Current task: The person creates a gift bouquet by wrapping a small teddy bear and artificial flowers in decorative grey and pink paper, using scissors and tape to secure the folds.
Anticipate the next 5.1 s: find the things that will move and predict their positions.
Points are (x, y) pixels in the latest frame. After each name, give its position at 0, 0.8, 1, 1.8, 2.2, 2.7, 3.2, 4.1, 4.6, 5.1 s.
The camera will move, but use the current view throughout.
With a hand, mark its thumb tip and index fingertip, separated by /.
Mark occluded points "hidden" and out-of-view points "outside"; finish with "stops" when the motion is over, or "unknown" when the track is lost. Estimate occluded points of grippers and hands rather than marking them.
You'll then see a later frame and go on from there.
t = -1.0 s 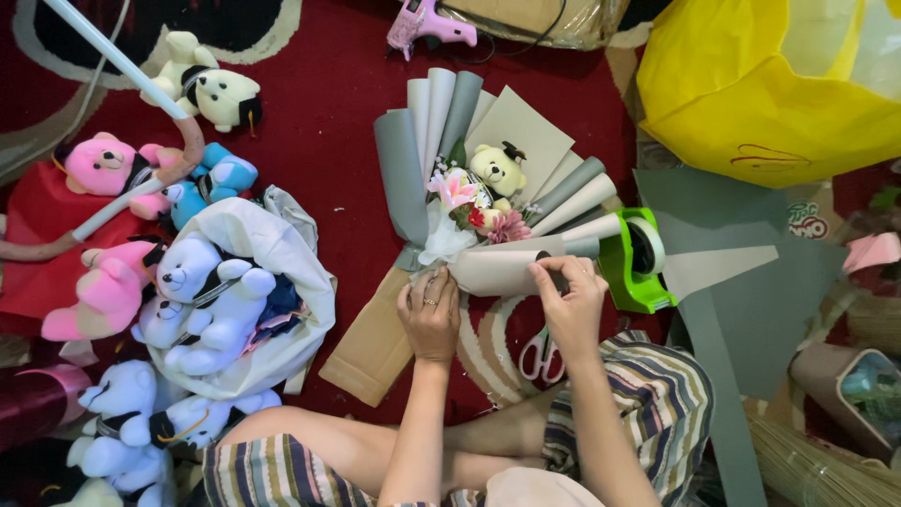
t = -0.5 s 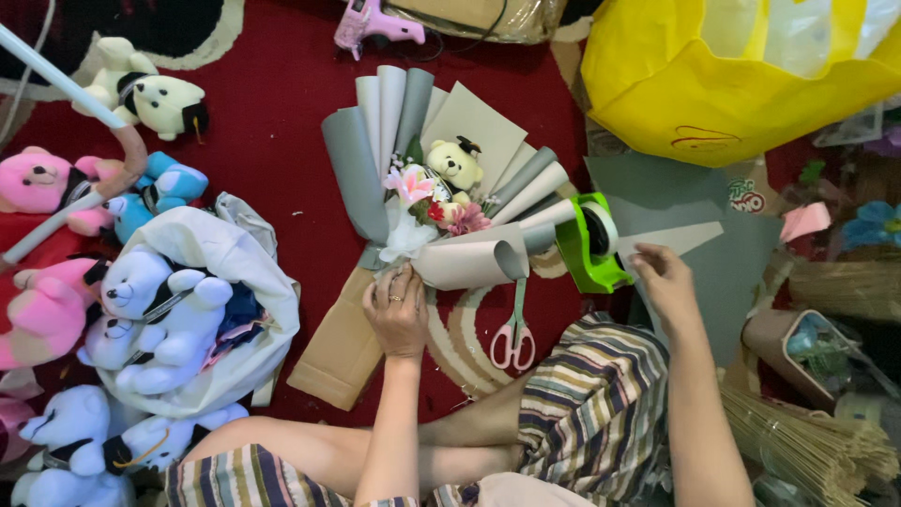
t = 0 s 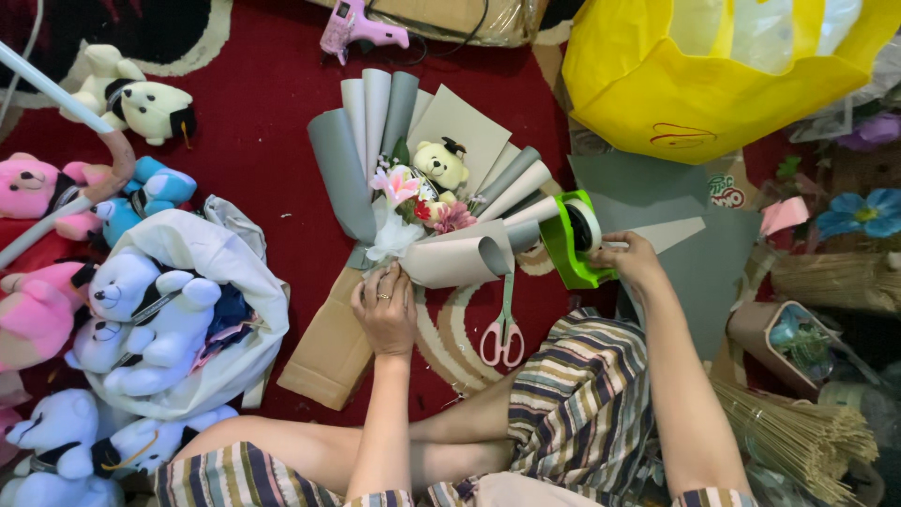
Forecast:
strip of clear tape: hidden (569, 320) (571, 317) (500, 348) (395, 291) (390, 281) hidden hidden hidden hidden
left hand: (407, 279)/(407, 279) (410, 279)/(409, 276) (409, 279)/(407, 276) (399, 282)/(402, 279) (395, 284)/(384, 274) (377, 285)/(362, 270) (398, 280)/(383, 269) (405, 285)/(392, 270) stops
right hand: (591, 255)/(605, 238) (611, 309)/(612, 311) (601, 301)/(605, 295) (513, 356)/(516, 357) (407, 306)/(398, 288) (397, 293)/(398, 273) (397, 290)/(398, 274) (421, 303)/(447, 300) (420, 302)/(444, 301) (428, 295)/(436, 287)

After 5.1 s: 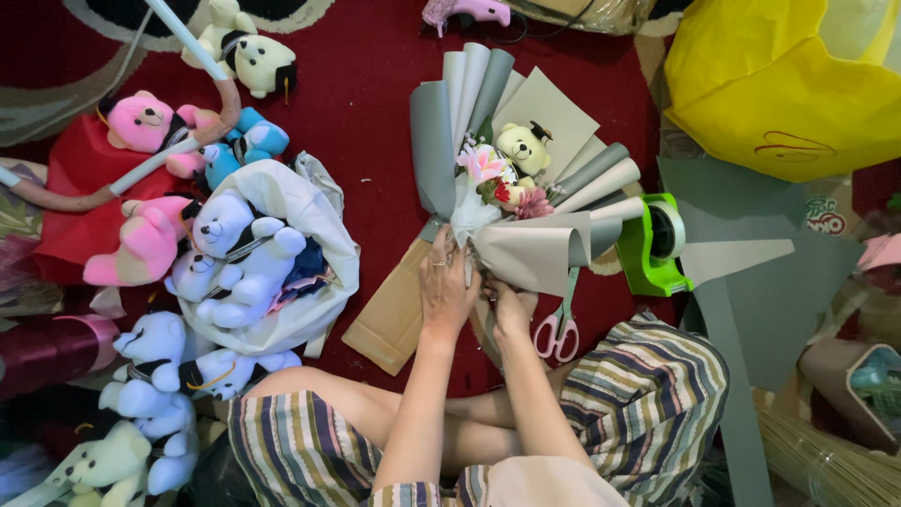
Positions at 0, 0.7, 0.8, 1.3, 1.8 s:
left hand: (474, 267)/(465, 245) (468, 286)/(456, 254) (466, 281)/(456, 250) (481, 286)/(465, 229) (489, 289)/(469, 237)
right hand: (488, 276)/(497, 269) (485, 260)/(507, 251) (484, 259)/(507, 249) (498, 247)/(513, 229) (480, 283)/(484, 275)

